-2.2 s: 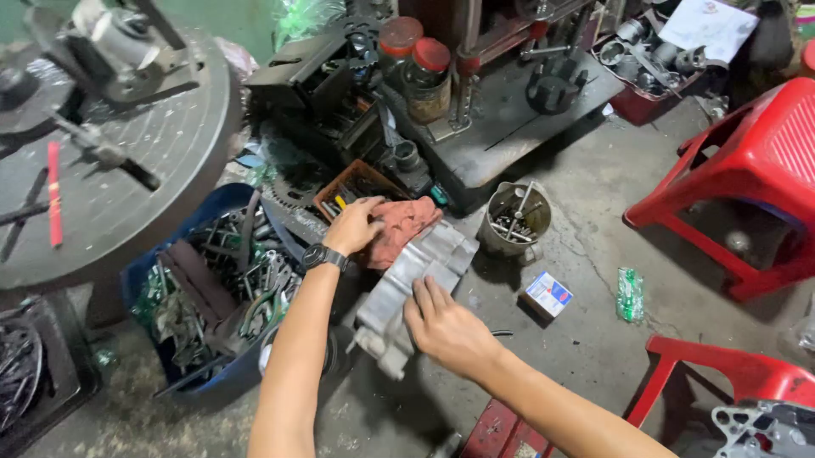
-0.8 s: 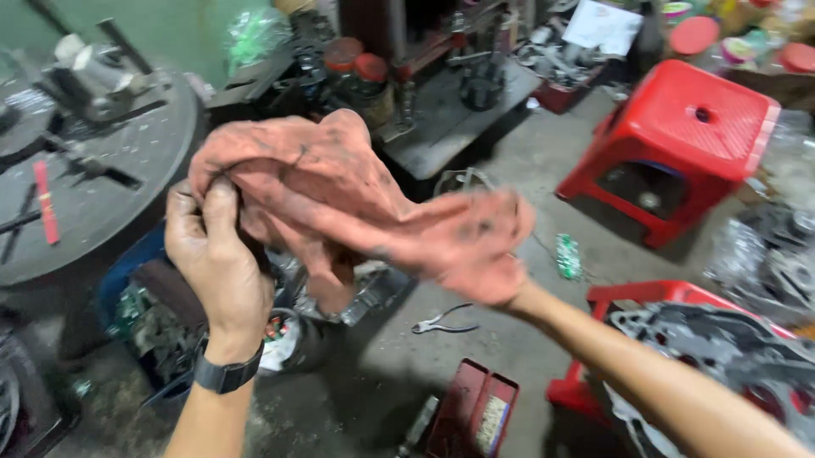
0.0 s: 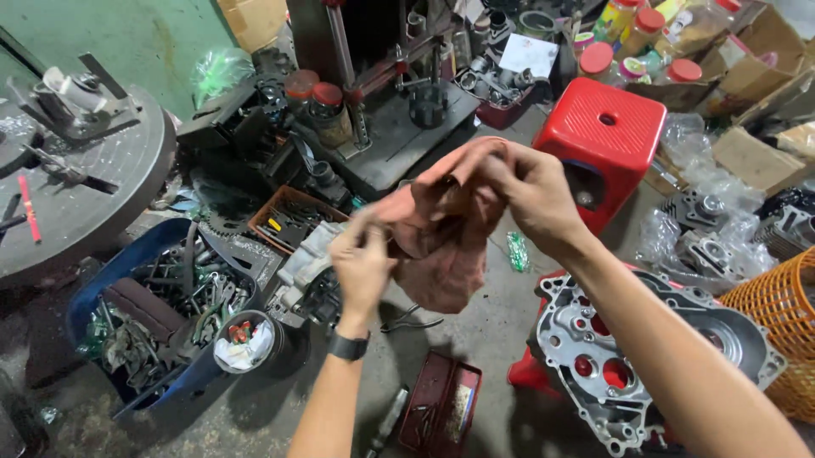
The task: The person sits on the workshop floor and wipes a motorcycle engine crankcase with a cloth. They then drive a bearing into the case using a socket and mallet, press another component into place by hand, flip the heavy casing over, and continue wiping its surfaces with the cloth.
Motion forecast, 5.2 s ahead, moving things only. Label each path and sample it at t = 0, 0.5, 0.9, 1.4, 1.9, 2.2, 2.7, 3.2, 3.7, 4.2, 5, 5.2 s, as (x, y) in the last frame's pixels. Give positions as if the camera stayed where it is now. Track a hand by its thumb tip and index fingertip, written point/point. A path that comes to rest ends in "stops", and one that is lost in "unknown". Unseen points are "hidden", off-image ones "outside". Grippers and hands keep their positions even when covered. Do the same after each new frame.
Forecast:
stained reddish-orange cloth: (443, 226) (419, 288) (401, 297) (439, 294) (533, 363) (607, 406) (576, 386) (575, 386) (558, 354) (571, 394) (585, 388) (631, 431)
silver crankcase half with empty bores: (643, 356) (643, 356) (643, 356) (643, 356) (643, 356) (643, 356) (643, 360) (645, 362) (634, 358) (632, 355) (619, 348) (619, 350)
left hand: (381, 219)/(381, 208) (379, 217)/(391, 222) (372, 238)/(388, 246) (387, 273)/(416, 274) (515, 393)/(522, 378) (491, 336)/(499, 326) (533, 304)/(549, 303) (527, 308)/(533, 335) (533, 318)/(542, 328) (525, 305)/(544, 332) (522, 300)/(547, 300) (520, 301)/(542, 302)
right hand: (486, 157)/(479, 175) (475, 234)/(459, 194) (474, 244)/(448, 247) (468, 282)/(474, 257) (585, 436)/(586, 384) (653, 365)/(644, 338) (583, 326)/(572, 279) (583, 357)/(565, 326) (573, 401)/(545, 359) (577, 451)/(544, 416) (594, 434)/(585, 378) outside/(634, 418)

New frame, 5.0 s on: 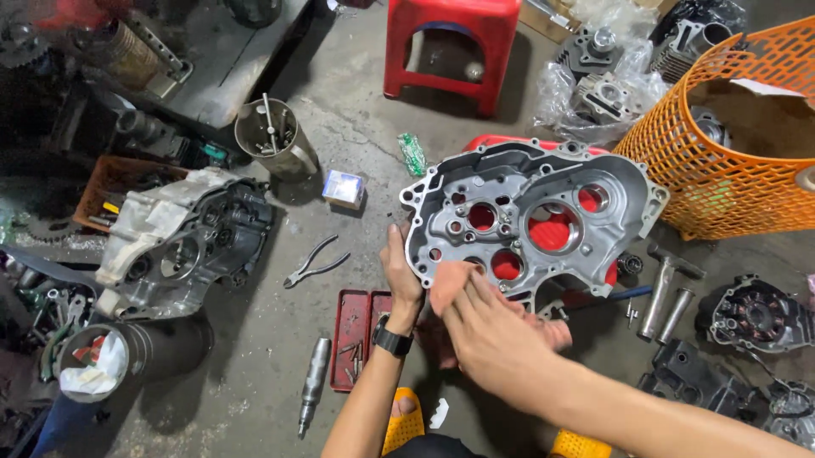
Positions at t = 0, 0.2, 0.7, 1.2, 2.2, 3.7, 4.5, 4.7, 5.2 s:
stained reddish-orange cloth: (456, 305) (500, 339) (498, 327) (531, 357) (531, 298) (571, 299) (618, 296) (621, 301) (603, 298)
silver crankcase half with empty bores: (528, 229) (537, 230) (540, 232) (547, 231) (565, 226) (540, 193) (542, 189) (540, 197) (550, 204)
left hand: (389, 227)/(422, 215) (389, 228)/(419, 218) (389, 227)/(421, 215) (390, 224)/(421, 211) (385, 225)/(416, 223) (365, 232)/(399, 226) (374, 217)/(408, 214) stops
right hand: (471, 350)/(453, 296) (517, 383)/(498, 326) (518, 364)/(498, 302) (569, 420)/(547, 367) (551, 345)/(526, 297) (591, 309)/(594, 276) (624, 314)/(611, 286) (646, 326)/(618, 297) (624, 328)/(608, 303)

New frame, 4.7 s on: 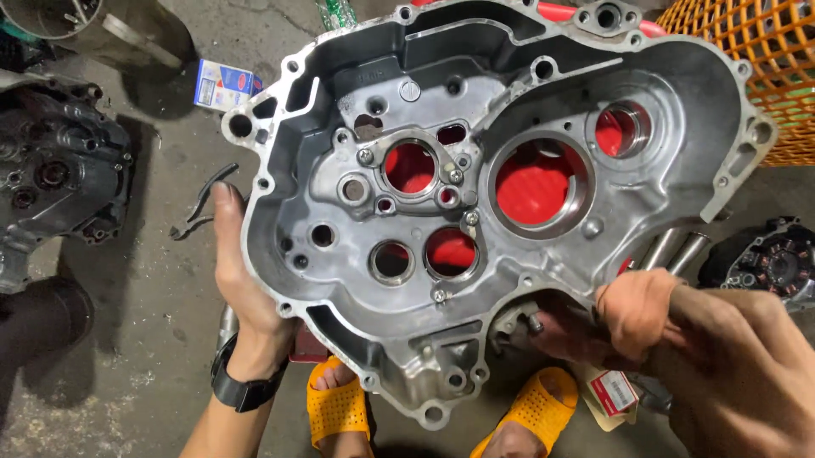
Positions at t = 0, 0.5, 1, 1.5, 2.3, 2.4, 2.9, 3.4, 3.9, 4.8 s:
stained reddish-orange cloth: (627, 318) (588, 297) (681, 294) (670, 273) (598, 224) (560, 269) (691, 214) (577, 225) (377, 85) (623, 164)
silver crankcase half with empty bores: (484, 197) (476, 200) (461, 205) (455, 198) (429, 191) (428, 186) (454, 215) (463, 227) (457, 224) (441, 217)
left hand: (214, 196)/(283, 175) (205, 202)/(287, 180) (216, 202)/(302, 183) (314, 220)/(323, 200) (266, 198)/(285, 193) (259, 198)/(281, 194) (297, 223)/(314, 199) (284, 226)/(295, 185) (290, 229)/(294, 188) (281, 231)/(289, 189)
right hand: (662, 358)/(624, 317) (625, 355)/(604, 317) (802, 319)/outside outside (746, 262)/(757, 206) (709, 313)/(694, 283) outside (409, 122)/(354, 47) (412, 149)/(322, 57) (655, 58)/outside

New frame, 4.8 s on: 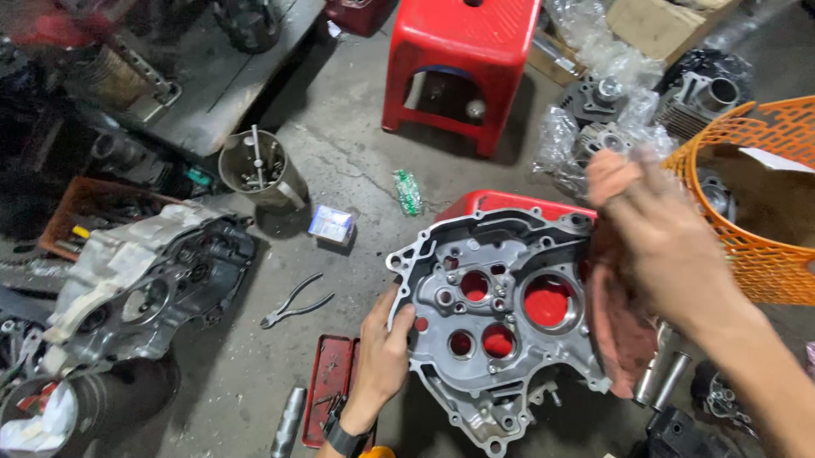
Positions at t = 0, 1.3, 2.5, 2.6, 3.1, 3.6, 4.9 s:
stained reddish-orange cloth: (619, 293) (547, 247) (598, 444) (567, 436) (569, 389) stops
silver crankcase half with empty bores: (507, 312) (515, 306) (508, 304) (505, 303) (521, 308) (539, 324) outside
left hand: (410, 309)/(408, 285) (409, 300)/(413, 278) (406, 299)/(410, 288) (404, 300)/(408, 294) (407, 298)/(410, 289) (410, 302)/(424, 302) outside
right hand: (621, 245)/(603, 171) (578, 289)/(561, 242) outside (637, 429)/(616, 415) (707, 338)/(692, 302) (687, 290)/(655, 276) (313, 326)/(323, 348)

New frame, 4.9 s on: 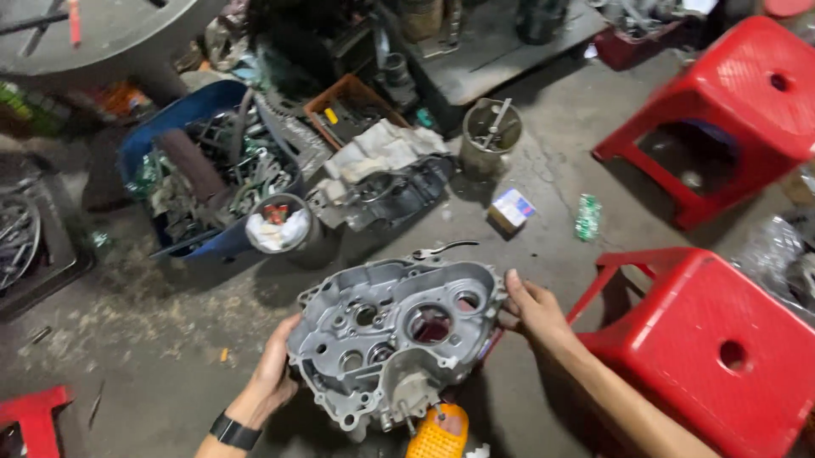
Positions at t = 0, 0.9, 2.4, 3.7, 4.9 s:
silver crankcase half with empty bores: (392, 333) (336, 343) (311, 362) (346, 324) (346, 324)
silver crankcase half with bearings: (382, 178) (382, 178) (382, 178) (382, 178) (433, 195)
left hand: (299, 317)/(328, 319) (261, 361)/(282, 370) (224, 378)/(262, 372) (391, 191)/(362, 119) (459, 174)/(438, 125)
right hand: (513, 273)/(500, 295) (397, 247)/(417, 275) (382, 282)/(379, 290) (418, 273)/(417, 273) (492, 246)/(458, 243)

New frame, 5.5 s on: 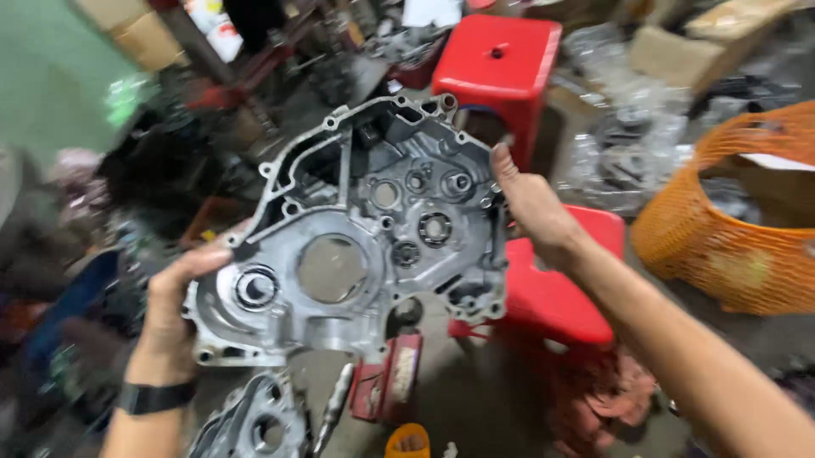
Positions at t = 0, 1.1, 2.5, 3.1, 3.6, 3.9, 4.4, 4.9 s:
silver crankcase half with bearings: (357, 242) (512, 265) (517, 263) (517, 258) (513, 258) (514, 258) (513, 257) (521, 253)
left hand: (223, 253)/(260, 226) (427, 233)/(440, 235) (416, 225)/(429, 231) (413, 214)/(422, 227) (412, 213)/(422, 226) (412, 214)/(422, 227) (413, 210)/(425, 218) (403, 211)/(420, 215)
right hand: (509, 146)/(473, 186) (639, 217)/(622, 253) (657, 237)/(636, 234) (658, 240)/(639, 235) (651, 242)/(634, 236) (652, 240)/(633, 233) (655, 244)/(636, 239) (688, 273)/(652, 258)

